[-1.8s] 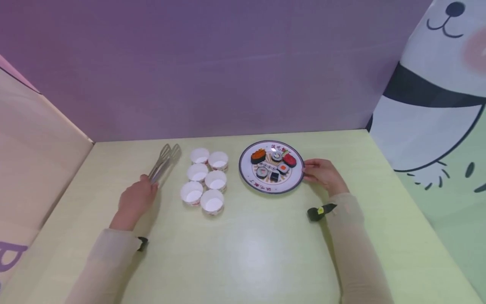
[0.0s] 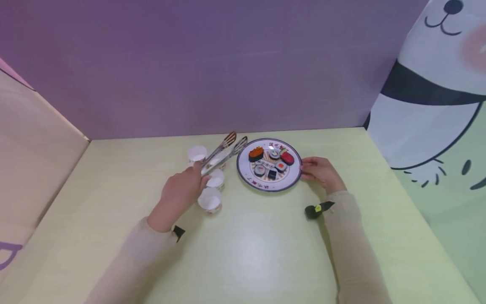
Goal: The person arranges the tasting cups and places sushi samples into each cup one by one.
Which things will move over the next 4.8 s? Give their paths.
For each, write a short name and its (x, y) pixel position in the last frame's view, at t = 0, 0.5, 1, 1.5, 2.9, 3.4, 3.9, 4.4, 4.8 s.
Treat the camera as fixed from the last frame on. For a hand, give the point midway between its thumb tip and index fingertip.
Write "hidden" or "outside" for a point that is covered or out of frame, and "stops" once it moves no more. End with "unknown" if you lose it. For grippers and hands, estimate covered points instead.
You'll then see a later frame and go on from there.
metal tongs: (218, 157) (238, 159) (239, 161) (240, 162) (239, 160) (228, 158) (214, 159) (201, 162) (196, 164)
orange roe sushi: (256, 154) (256, 154) (256, 154) (256, 153) (255, 151) (245, 147) (231, 146) (220, 148) (215, 150)
left hand: (205, 172) (223, 174) (227, 174) (228, 177) (227, 174) (215, 173) (201, 175) (188, 177) (185, 180)

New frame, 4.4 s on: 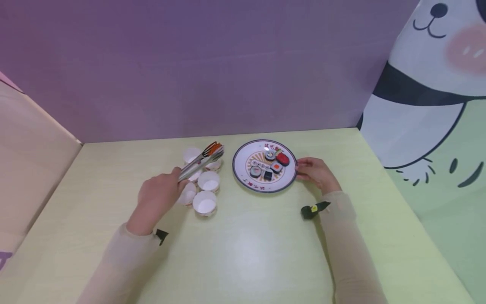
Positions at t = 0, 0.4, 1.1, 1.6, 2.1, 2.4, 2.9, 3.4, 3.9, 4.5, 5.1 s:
metal tongs: (197, 164) (192, 166) (194, 167) (194, 167) (194, 167) (194, 168) (194, 168) (196, 164) (213, 169) (233, 175) (235, 175)
orange roe sushi: (216, 149) (210, 152) (212, 155) (212, 155) (212, 155) (212, 155) (212, 158) stops
left hand: (184, 180) (181, 182) (182, 182) (182, 183) (183, 183) (182, 184) (182, 184) (184, 182) (199, 184) (219, 191) (222, 189)

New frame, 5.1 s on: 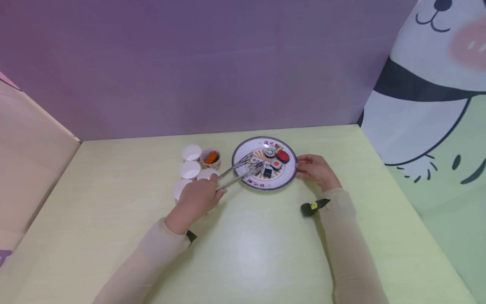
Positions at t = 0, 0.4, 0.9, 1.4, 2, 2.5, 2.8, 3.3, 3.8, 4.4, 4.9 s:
metal tongs: (235, 173) (236, 173) (235, 173) (235, 174) (234, 175) (236, 175) (236, 175) (235, 174) (226, 172) (212, 169) (197, 166)
round sushi roll with pink center: (255, 169) (255, 169) (255, 169) (255, 169) (255, 169) (256, 167) (256, 166) (256, 165) (248, 163) (234, 157) (219, 151)
left hand: (222, 187) (222, 188) (222, 190) (222, 191) (220, 194) (223, 192) (223, 192) (222, 192) (213, 190) (198, 187) (182, 184)

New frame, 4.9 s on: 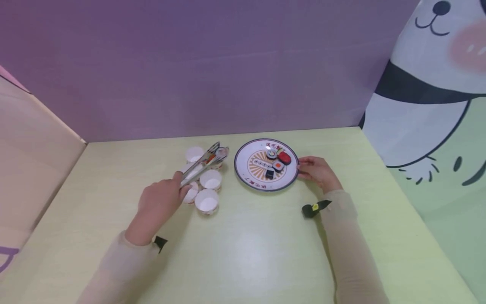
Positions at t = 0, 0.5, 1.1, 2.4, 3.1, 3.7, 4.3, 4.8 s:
metal tongs: (200, 166) (188, 164) (183, 166) (177, 166) stops
round sushi roll with pink center: (222, 152) (209, 149) (204, 150) (196, 153) stops
left hand: (186, 184) (176, 182) (172, 183) (166, 182) stops

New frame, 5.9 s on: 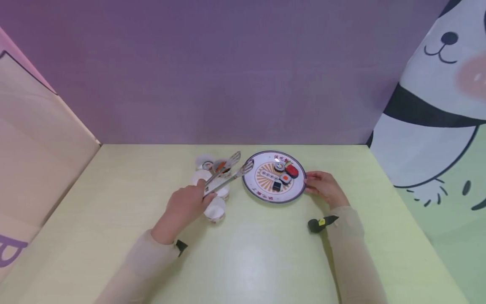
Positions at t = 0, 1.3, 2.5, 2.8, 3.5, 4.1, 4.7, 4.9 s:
metal tongs: (224, 177) (258, 192) (254, 189) (243, 186) (222, 182) (205, 188) (200, 193) (200, 195)
black square sushi piece: (276, 186) (276, 186) (273, 181) (261, 178) (243, 170) (227, 174) (225, 178) (225, 179)
left hand: (210, 192) (244, 204) (240, 203) (230, 201) (208, 198) (190, 204) (184, 210) (184, 212)

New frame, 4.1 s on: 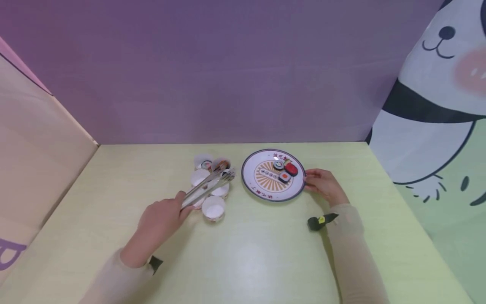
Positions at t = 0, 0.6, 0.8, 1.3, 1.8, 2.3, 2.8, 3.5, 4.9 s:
metal tongs: (204, 187) (199, 193) (199, 195) (201, 195) (199, 196) (199, 196) (211, 187) (245, 185) (271, 184)
black square sushi piece: (226, 173) (224, 177) (224, 179) (225, 182) hidden hidden hidden hidden (219, 190)
left hand: (189, 204) (184, 210) (183, 212) (185, 214) (184, 213) (184, 213) (195, 205) (229, 202) (257, 199)

